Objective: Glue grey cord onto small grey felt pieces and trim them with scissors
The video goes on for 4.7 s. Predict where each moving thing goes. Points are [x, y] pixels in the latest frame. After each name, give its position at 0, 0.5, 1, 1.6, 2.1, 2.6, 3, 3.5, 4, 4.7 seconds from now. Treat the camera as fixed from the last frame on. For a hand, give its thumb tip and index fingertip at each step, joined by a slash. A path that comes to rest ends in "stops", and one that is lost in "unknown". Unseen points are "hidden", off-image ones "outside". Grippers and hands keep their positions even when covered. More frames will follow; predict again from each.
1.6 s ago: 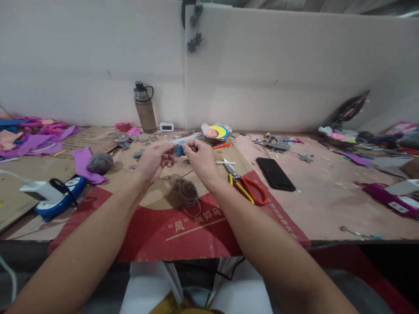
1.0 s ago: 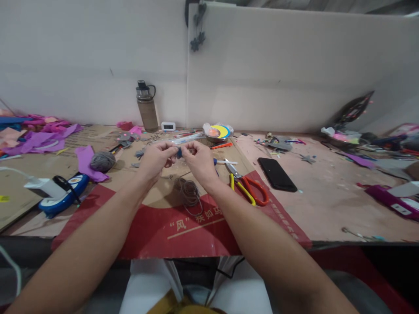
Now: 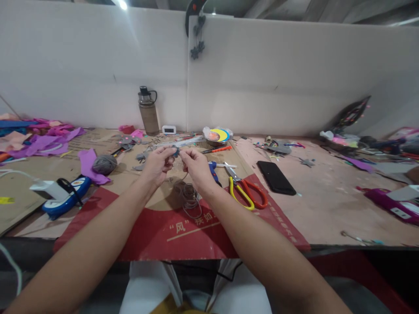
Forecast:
small blue and grey felt star: [176, 153] [172, 149] [174, 149] [172, 149] [173, 151] [173, 151] [172, 151] [172, 151] [170, 151] [185, 152]
blue hot glue gun: [213, 168] [199, 163] [208, 156] [206, 142] [206, 142] [207, 143] [208, 143] [213, 158] [214, 161] [221, 168]
left hand: [178, 150]/[174, 149] [174, 146]/[172, 147] [177, 147]/[175, 148] [176, 149]/[174, 149] [178, 150]/[175, 149] [178, 150]/[175, 150] [175, 150]/[172, 150] [171, 148]/[170, 146] [171, 149]/[171, 148] [184, 153]/[183, 151]
right hand: [180, 151]/[181, 156] [199, 155]/[201, 156] [209, 167]/[209, 166] [205, 160]/[205, 154] unknown

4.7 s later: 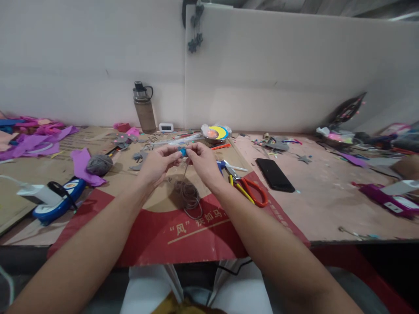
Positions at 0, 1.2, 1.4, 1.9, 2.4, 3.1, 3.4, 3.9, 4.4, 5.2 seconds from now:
small blue and grey felt star: [183, 152] [184, 157] [180, 155] [181, 155] [180, 155] [182, 155] [181, 151] [169, 145] [163, 141] [161, 145]
blue hot glue gun: [221, 166] [221, 166] [221, 166] [221, 166] [221, 166] [221, 166] [221, 166] [221, 166] [208, 164] [193, 117]
left hand: [183, 153]/[182, 150] [183, 153]/[181, 157] [179, 152]/[177, 155] [179, 152]/[177, 156] [180, 152]/[178, 154] [180, 153]/[180, 153] [178, 150]/[177, 151] [166, 144]/[165, 144] [160, 141]/[158, 144] [159, 145]/[156, 147]
right hand: [186, 150]/[186, 151] [190, 149]/[188, 154] [183, 152]/[185, 150] [187, 156]/[187, 156] [185, 156]/[185, 157] [187, 157]/[186, 156] [182, 158]/[181, 161] [184, 158]/[185, 168] [211, 173]/[212, 168] [189, 134]/[191, 128]

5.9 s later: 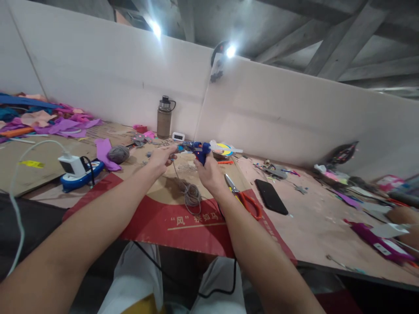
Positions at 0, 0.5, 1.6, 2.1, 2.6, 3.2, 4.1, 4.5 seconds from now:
small blue and grey felt star: [181, 148] [181, 148] [181, 148] [179, 148] [182, 146] [193, 151] [198, 154] [195, 156]
blue hot glue gun: [200, 150] [201, 149] [201, 149] [201, 149] [210, 161] [218, 169] hidden hidden
left hand: [179, 147]/[177, 148] [180, 146]/[178, 148] [180, 146]/[179, 147] [178, 147]/[177, 149] [180, 145]/[178, 147] [189, 150]/[189, 150] [198, 156]/[196, 152] [196, 147]/[196, 155]
right hand: [196, 159]/[198, 149] [197, 159]/[200, 150] [197, 159]/[200, 151] [197, 159]/[198, 152] [207, 165]/[208, 168] [187, 157]/[197, 154] [202, 150]/[199, 154] [198, 152]/[197, 157]

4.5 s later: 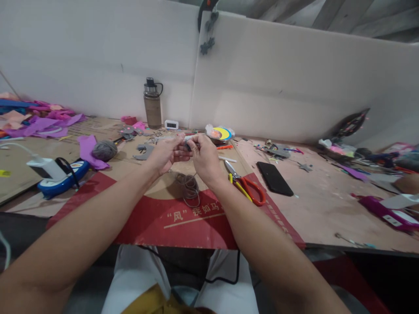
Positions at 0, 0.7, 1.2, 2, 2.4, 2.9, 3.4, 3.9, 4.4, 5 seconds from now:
left hand: [186, 135]/[188, 143] [186, 144]/[187, 141] [188, 142]/[183, 141] [190, 144]/[184, 140] [189, 150]/[184, 153] [187, 149]/[184, 151] [186, 147]/[181, 144] [186, 147]/[182, 145] [187, 144]/[183, 143] [189, 146]/[187, 146]
right hand: [190, 140]/[189, 146] [190, 142]/[192, 147] [192, 140]/[194, 146] [191, 139]/[193, 143] [188, 150]/[193, 154] [187, 145]/[191, 148] [188, 146]/[191, 144] [190, 143]/[192, 148] stops

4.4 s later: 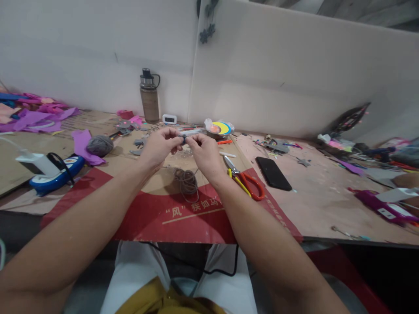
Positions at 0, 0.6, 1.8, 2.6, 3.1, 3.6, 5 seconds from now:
small blue and grey felt star: [183, 140] [186, 142] [180, 141] [171, 135] [134, 122] [160, 125] [166, 134]
left hand: [185, 139]/[181, 137] [187, 141]/[185, 140] [180, 138]/[177, 140] [169, 134]/[164, 134] [133, 119]/[126, 121] [157, 123]/[154, 125] [165, 132]/[158, 136]
right hand: [187, 137]/[186, 145] [188, 137]/[191, 141] [185, 141]/[187, 141] [188, 138]/[190, 145] [213, 111]/[212, 126] [190, 144]/[188, 146] [175, 147]/[177, 161]

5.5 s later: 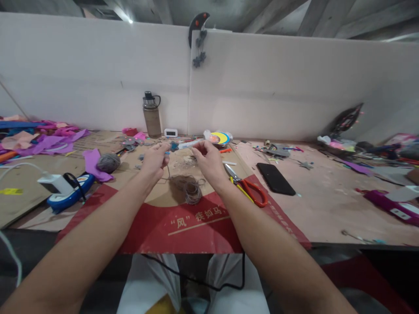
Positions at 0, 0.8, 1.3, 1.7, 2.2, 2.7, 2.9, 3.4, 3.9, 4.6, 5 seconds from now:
small blue and grey felt star: [174, 147] [185, 153] [168, 145] [183, 152] [184, 154] [181, 153] [182, 153] [182, 153] [184, 155] [179, 152] [183, 151]
left hand: [171, 145]/[167, 148] [184, 152]/[183, 156] [167, 145]/[161, 148] [182, 151]/[179, 154] [184, 153]/[182, 157] [179, 151]/[177, 154] [179, 151]/[178, 154] [180, 152]/[178, 154] [183, 154]/[182, 157] [177, 150]/[175, 153] [179, 150]/[178, 148]
right hand: [194, 149]/[194, 148] [187, 156]/[187, 157] [181, 155]/[180, 163] [186, 156]/[186, 157] [187, 158]/[187, 158] [194, 149]/[193, 148] [187, 150]/[186, 153] [190, 150]/[191, 151] [188, 157]/[187, 159] [188, 153]/[190, 158] [179, 155]/[188, 150]

